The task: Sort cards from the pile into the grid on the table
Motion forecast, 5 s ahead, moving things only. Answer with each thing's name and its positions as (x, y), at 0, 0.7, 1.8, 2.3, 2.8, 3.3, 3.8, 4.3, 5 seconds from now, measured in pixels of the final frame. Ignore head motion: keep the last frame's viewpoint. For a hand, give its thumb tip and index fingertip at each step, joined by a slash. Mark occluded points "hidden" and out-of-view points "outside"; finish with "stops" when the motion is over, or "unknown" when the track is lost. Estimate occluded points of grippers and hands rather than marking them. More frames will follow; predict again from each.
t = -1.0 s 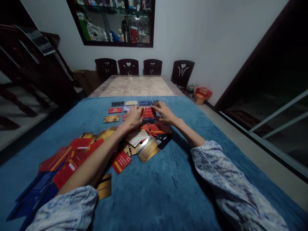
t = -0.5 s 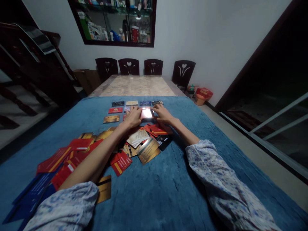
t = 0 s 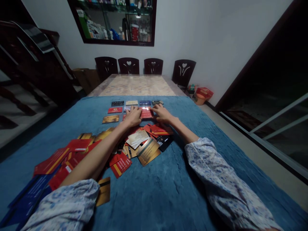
left hand: (140, 118)/(142, 114) (140, 118)/(142, 116) (140, 119)/(143, 117) (140, 119)/(143, 118) (138, 120)/(142, 118) (135, 125)/(142, 120) (136, 133)/(138, 131) (136, 144)/(134, 141) (132, 139)/(132, 140)
right hand: (153, 117)/(149, 111) (152, 118)/(150, 115) (152, 119)/(149, 114) (152, 119)/(149, 115) (152, 118)/(149, 112) (150, 121)/(148, 119) (145, 134)/(144, 133) (143, 141)/(140, 138) (142, 138)/(138, 133)

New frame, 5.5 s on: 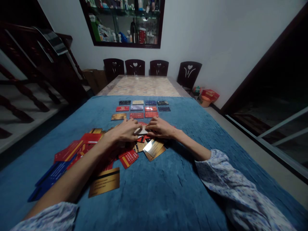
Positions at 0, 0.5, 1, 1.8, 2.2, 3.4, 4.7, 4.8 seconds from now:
black card with white back: (141, 130) (142, 130) (142, 127) (142, 125) (142, 125) (147, 122) (160, 111) (161, 110)
left hand: (136, 136)/(139, 134) (133, 130)/(138, 132) (133, 128)/(140, 128) (134, 128)/(140, 121) (133, 128)/(139, 122) (139, 128)/(142, 120) (155, 115)/(156, 110) (156, 114)/(157, 110)
right hand: (147, 134)/(145, 133) (147, 128)/(146, 129) (149, 123)/(145, 123) (150, 123)/(143, 120) (149, 127)/(143, 120) (152, 127)/(149, 117) (166, 115)/(163, 108) (166, 114)/(164, 108)

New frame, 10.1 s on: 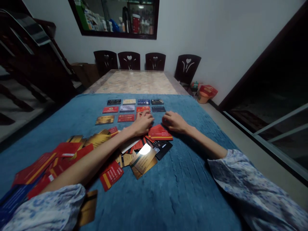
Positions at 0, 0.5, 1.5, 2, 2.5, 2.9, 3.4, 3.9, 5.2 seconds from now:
red card with gold stripe: (161, 134) (161, 134) (161, 133) (160, 132) (160, 131) (160, 129) (159, 128) (159, 127) (147, 119)
left hand: (150, 125)/(155, 123) (154, 135)/(156, 134) (156, 139)/(154, 139) (153, 131)/(154, 133) (150, 130)/(156, 128) (149, 132)/(156, 126) (148, 132)/(155, 124) (149, 132)/(155, 123) (138, 124)/(143, 117)
right hand: (163, 122)/(162, 123) (163, 132)/(163, 132) (165, 139)/(162, 137) (168, 132)/(162, 131) (167, 131)/(163, 127) (167, 132)/(162, 125) (166, 133)/(160, 123) (164, 132)/(159, 121) (152, 124)/(150, 114)

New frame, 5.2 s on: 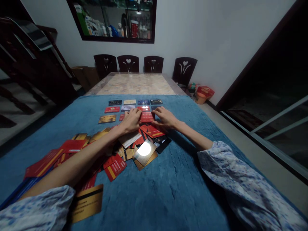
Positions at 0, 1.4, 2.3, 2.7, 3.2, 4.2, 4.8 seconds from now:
red card with gold stripe: (147, 117) (144, 112) (143, 111) stops
left hand: (139, 123)/(143, 116) (137, 118)/(140, 116) (137, 119)/(139, 117) (136, 119)/(139, 117) (134, 122)/(138, 118) (130, 144)/(127, 142) (129, 146)/(127, 145)
right hand: (152, 122)/(150, 113) (148, 119)/(149, 115) (148, 119)/(149, 116) (148, 119)/(148, 114) (149, 117)/(148, 112) (136, 139)/(132, 135) (137, 141)/(133, 137)

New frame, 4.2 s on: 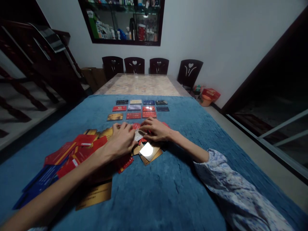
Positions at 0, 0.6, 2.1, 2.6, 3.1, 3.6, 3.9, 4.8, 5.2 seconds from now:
black card with white back: (138, 135) (139, 136) (137, 130) (137, 129) (137, 129) (137, 129) (138, 129) (148, 123) (152, 120)
left hand: (136, 141)/(134, 139) (135, 142)/(134, 142) (128, 131)/(136, 125) (129, 133)/(132, 127) (130, 135)/(133, 124) (131, 134)/(134, 126) (132, 134)/(135, 127) (138, 128)/(142, 122) (144, 124)/(147, 119)
right hand: (142, 136)/(138, 132) (143, 138)/(139, 134) (144, 130)/(139, 124) (144, 134)/(138, 124) (144, 135)/(139, 123) (144, 135)/(140, 124) (144, 135)/(141, 124) (152, 128)/(149, 119) (157, 126)/(154, 115)

